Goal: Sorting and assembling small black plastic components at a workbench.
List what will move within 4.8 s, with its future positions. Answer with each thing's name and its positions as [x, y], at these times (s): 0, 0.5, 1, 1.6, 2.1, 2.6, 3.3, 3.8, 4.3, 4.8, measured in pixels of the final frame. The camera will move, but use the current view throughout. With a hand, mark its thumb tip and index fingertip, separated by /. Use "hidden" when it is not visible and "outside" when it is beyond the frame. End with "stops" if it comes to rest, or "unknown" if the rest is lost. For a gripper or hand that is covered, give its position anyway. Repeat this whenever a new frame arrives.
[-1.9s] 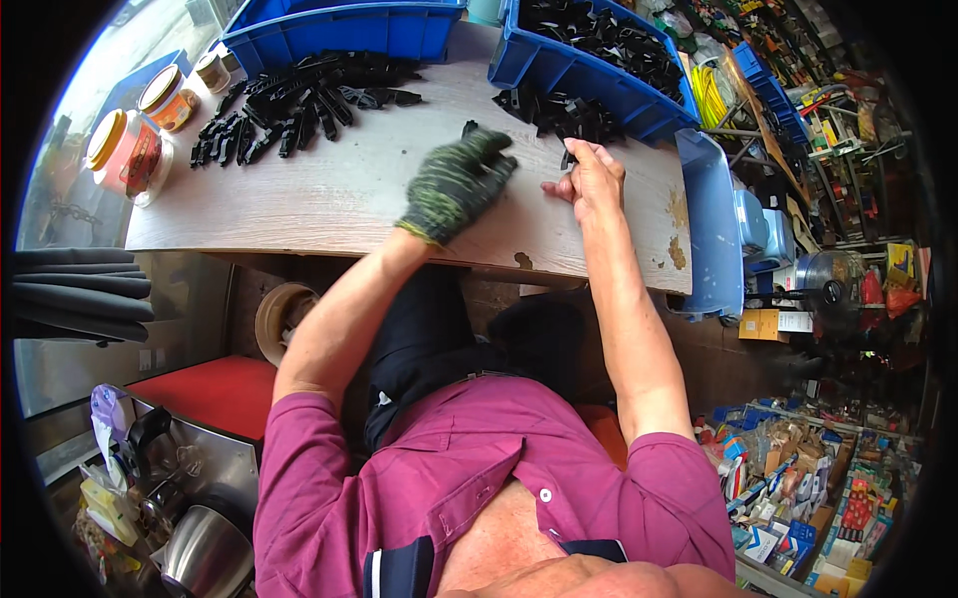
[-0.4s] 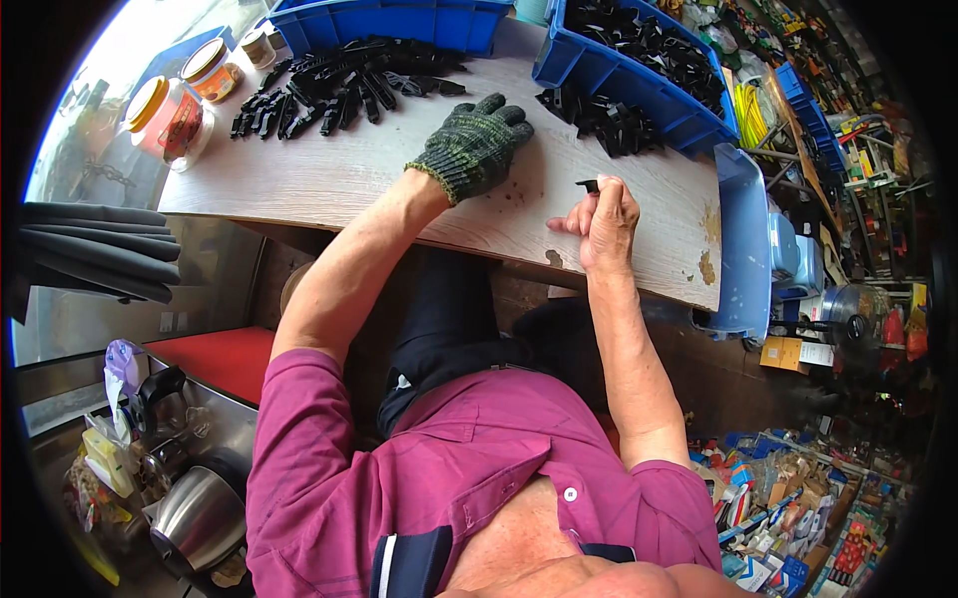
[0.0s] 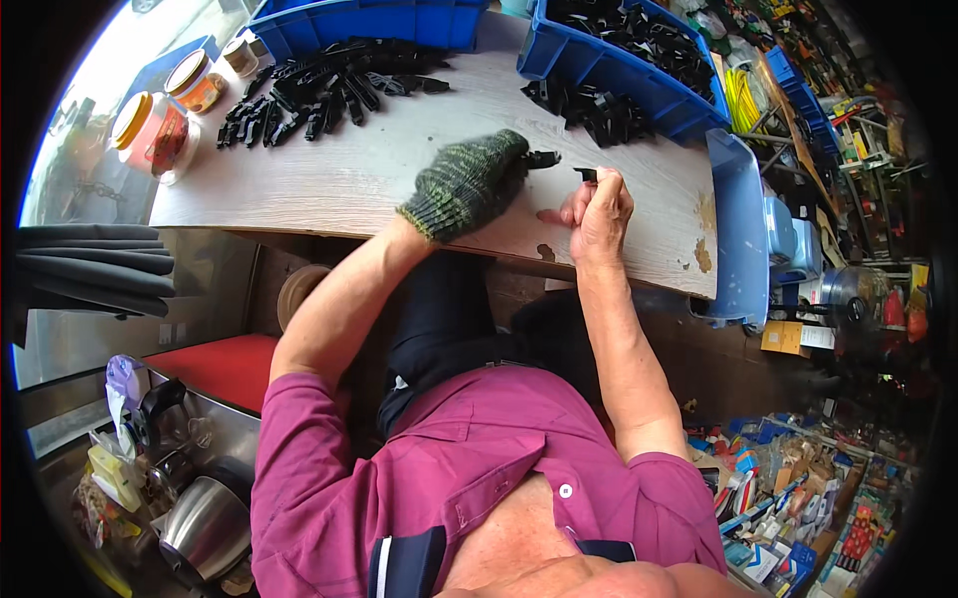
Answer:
long black plastic housing: [540, 158] [572, 182] [588, 184] [710, 187] hidden hidden hidden hidden hidden hidden
small black plastic clip: hidden hidden hidden hidden [593, 134] [596, 145] [599, 134] [576, 151] [545, 174] [573, 169]
long black plastic housing: [427, 84] [427, 84] [427, 84] [427, 84] [427, 84] [427, 84] [427, 84] [427, 84] [427, 84] [513, 151]
left hand: [518, 169]/[519, 152] [552, 178]/[553, 168] [564, 175]/[562, 156] [465, 118]/[482, 103] [487, 129]/[497, 108] [486, 127]/[489, 113] [486, 123]/[490, 108] [525, 181]/[539, 161] [526, 181]/[528, 164] [505, 161]/[501, 148]
right hand: [603, 167]/[587, 181] [603, 170]/[589, 186] [610, 172]/[604, 195] [651, 146]/[651, 152] [589, 131]/[602, 122] [590, 136]/[603, 140] [595, 139]/[605, 140] [541, 168]/[536, 171] [553, 160]/[546, 181] [587, 159]/[572, 184]

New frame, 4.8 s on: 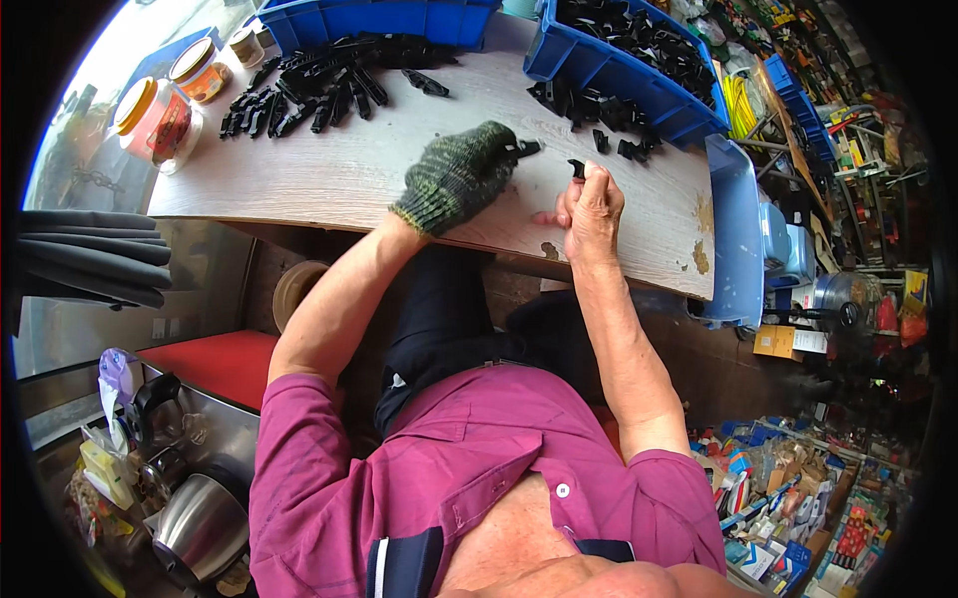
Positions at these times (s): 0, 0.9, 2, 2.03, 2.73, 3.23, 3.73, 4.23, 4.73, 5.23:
long black plastic housing: [519, 149] [572, 191] hidden hidden hidden hidden hidden hidden hidden hidden
long black plastic housing: [427, 84] [427, 84] hidden hidden [495, 119] [475, 114] [475, 114] [519, 144] [566, 180] [576, 184]
small black plastic clip: hidden hidden [635, 152] [635, 152] [621, 144] [608, 156] [592, 171] [585, 174] [590, 171] [581, 180]
left hand: [510, 159]/[506, 147] [562, 176]/[563, 158] [487, 121]/[490, 106] [489, 124]/[492, 109] [492, 116]/[491, 91] [568, 184]/[568, 164] [580, 179]/[587, 160] [508, 125]/[500, 96] [549, 182]/[551, 168] [561, 184]/[560, 162]
right hand: [591, 159]/[576, 183] [587, 174]/[580, 195] [630, 153]/[641, 153] [629, 153]/[641, 153] [616, 147]/[621, 155] [585, 167]/[583, 182] [598, 157]/[584, 175] [602, 163]/[592, 205] [607, 164]/[586, 187] [590, 172]/[584, 194]

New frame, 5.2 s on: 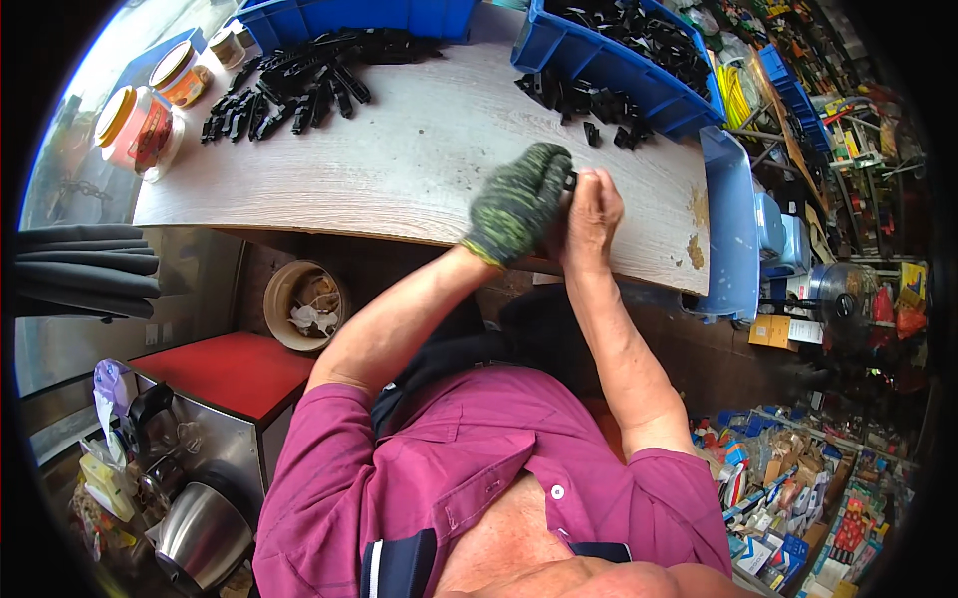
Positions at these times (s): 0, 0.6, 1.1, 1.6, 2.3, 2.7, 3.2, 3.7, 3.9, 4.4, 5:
long black plastic housing: [570, 181] [555, 188] [567, 182] [689, 181] hidden hidden hidden hidden hidden hidden hidden
small black plastic clip: [591, 133] [591, 133] [591, 133] [591, 133] [591, 124] [558, 165] [558, 171] [557, 178] [556, 181] [582, 179] hidden
long black plastic housing: hidden hidden hidden hidden hidden hidden [491, 135] [491, 135] [500, 136] [559, 186] [636, 179]
left hand: [554, 181]/[554, 158] [402, 75]/[403, 56] [426, 89]/[429, 60] [463, 107]/[446, 94] [494, 149]/[515, 120] [530, 161]/[542, 134] [540, 172]/[538, 162] [537, 160]/[532, 151] [499, 139]/[485, 109] [538, 188]/[542, 173] [570, 182]/[571, 161]
right hand: [585, 169]/[578, 191] [590, 171]/[580, 196] [602, 167]/[591, 199] [711, 181]/[700, 189] [585, 129]/[596, 141] [570, 158]/[561, 170] [552, 158]/[540, 178] [551, 165]/[538, 174] [563, 162]/[552, 184] [596, 165]/[575, 186] [593, 172]/[588, 193]

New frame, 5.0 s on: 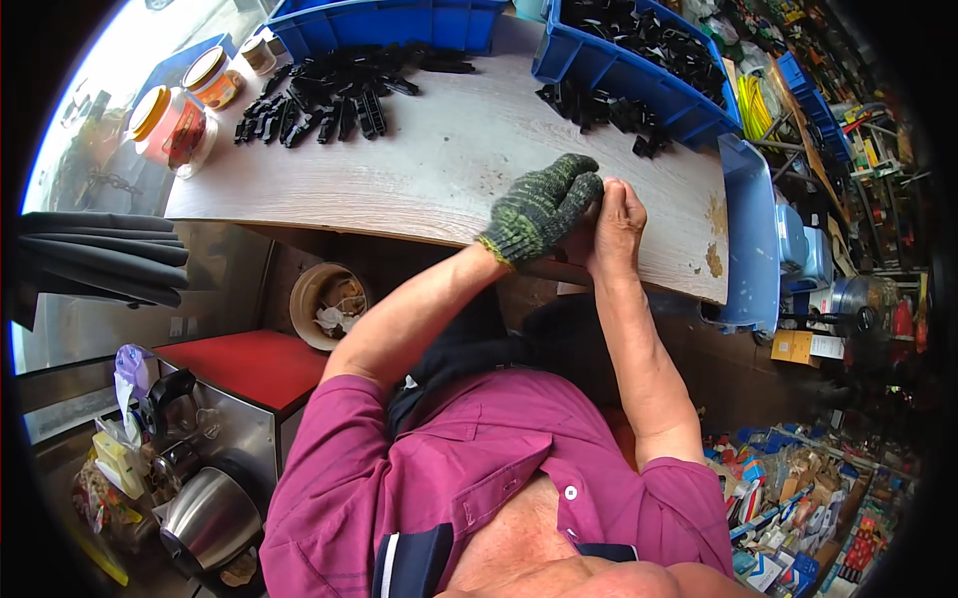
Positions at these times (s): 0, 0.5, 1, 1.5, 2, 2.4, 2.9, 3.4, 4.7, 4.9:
long black plastic housing: [652, 185] [697, 183] hidden hidden hidden hidden hidden hidden hidden hidden
long black plastic housing: [446, 66] [465, 68] [473, 76] [531, 130] [524, 120] [524, 120] [542, 141] [596, 185] [590, 185] [608, 179]
small black plastic clip: hidden hidden [638, 148] [638, 149] [612, 158] [585, 169] [598, 182] [611, 175] [608, 183] [625, 181]
left hand: [585, 188]/[587, 167] [458, 90]/[456, 70] [465, 87]/[470, 75] [519, 135]/[519, 113] [571, 173]/[575, 150] [582, 161]/[584, 161] [532, 141]/[530, 134] [579, 184]/[581, 173] [450, 70]/[448, 52] [453, 83]/[449, 65]
right hand: [608, 178]/[603, 198] [715, 178]/[703, 190] [638, 142]/[644, 150] [639, 150]/[637, 156] [592, 167]/[581, 179] [587, 165]/[578, 178] [611, 171]/[603, 190] [630, 167]/[611, 183] [623, 169]/[611, 188] [639, 168]/[629, 192]

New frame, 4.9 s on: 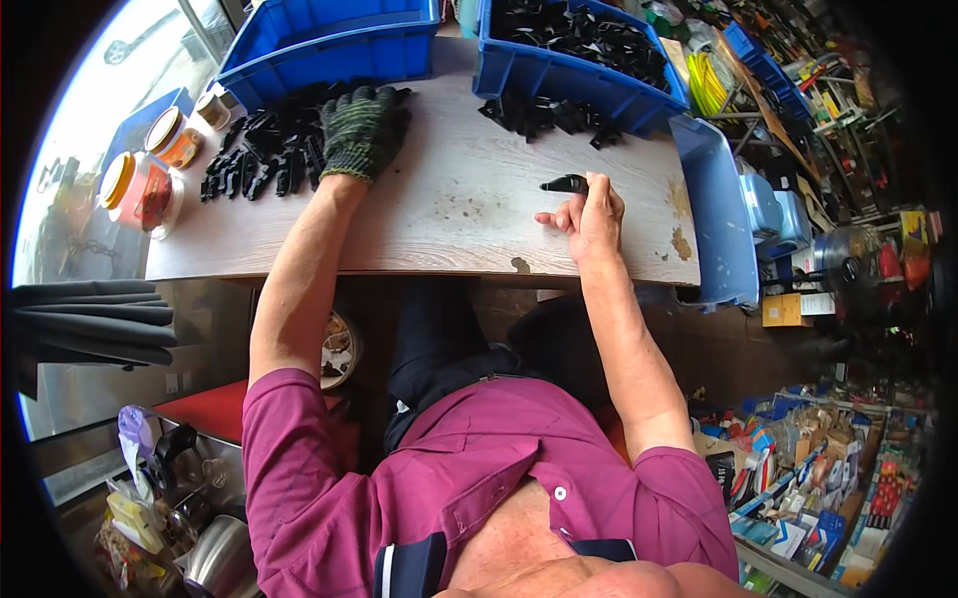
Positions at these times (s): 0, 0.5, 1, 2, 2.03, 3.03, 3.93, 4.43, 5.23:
long black plastic housing: hidden hidden hidden hidden hidden [472, 183] [453, 175] [453, 175] [526, 202]
small black plastic clip: hidden hidden hidden [613, 142] [615, 142] [609, 154] [567, 175] [536, 192] [560, 192]
long black plastic housing: hidden [439, 125] [471, 154] [460, 143] stops
left hand: [399, 112]/[394, 95] [431, 126]/[423, 118] [464, 156]/[463, 126] [424, 162]/[426, 143] [428, 164]/[430, 144] [446, 188]/[461, 163] [540, 205]/[548, 176] [528, 180]/[526, 172] [515, 207]/[510, 193]
right hand: [591, 168]/[585, 194] [660, 161]/[660, 164] [606, 139]/[611, 138] [596, 139]/[599, 137] [598, 139]/[600, 138] [606, 155]/[611, 157] [551, 191]/[547, 193] [543, 187]/[533, 192] [572, 178]/[564, 201]

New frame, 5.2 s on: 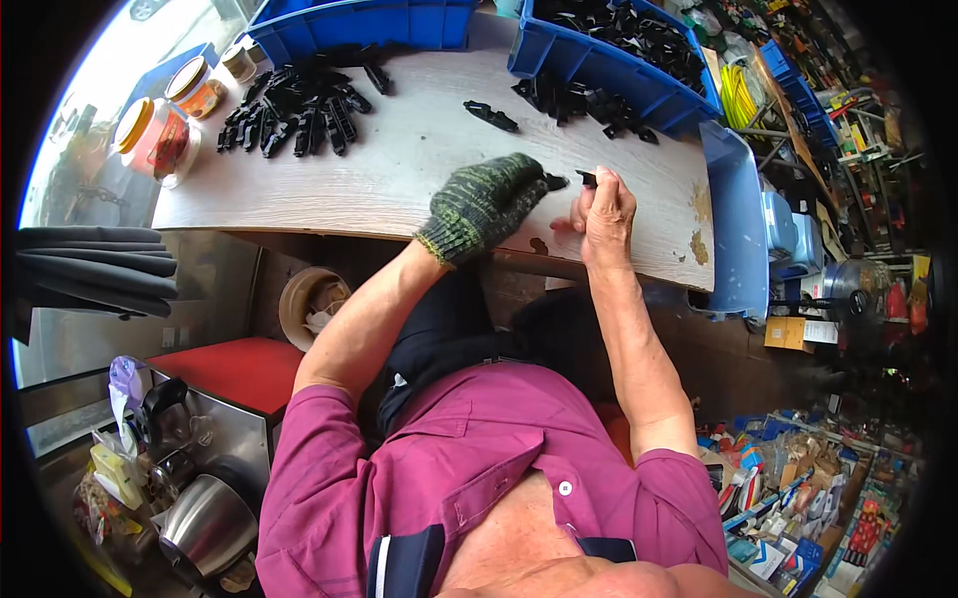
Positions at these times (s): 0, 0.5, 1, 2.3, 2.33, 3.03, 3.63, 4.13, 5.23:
long black plastic housing: [552, 182] [570, 185] [578, 187] [721, 184] [719, 195] hidden hidden hidden hidden
long black plastic housing: [491, 115] [491, 115] [491, 115] [517, 136] [517, 136] [509, 135] [501, 135] [513, 136] [512, 140]
small black plastic clip: hidden hidden hidden hidden hidden [608, 159] [570, 179] [572, 189] [577, 185]
left hand: [540, 187]/[536, 172] [556, 175]/[558, 165] [557, 178]/[558, 165] [500, 138]/[509, 127] [500, 138]/[509, 127] [532, 153]/[541, 129] [565, 176]/[567, 157] [510, 142]/[502, 113] [555, 205]/[563, 175]
right hand: [601, 166]/[589, 187] [599, 167]/[585, 188] [604, 171]/[591, 191] [682, 156]/[684, 159] [674, 153]/[677, 154] [613, 155]/[610, 161] [576, 175]/[567, 179] [581, 167]/[571, 180] [588, 170]/[568, 188]

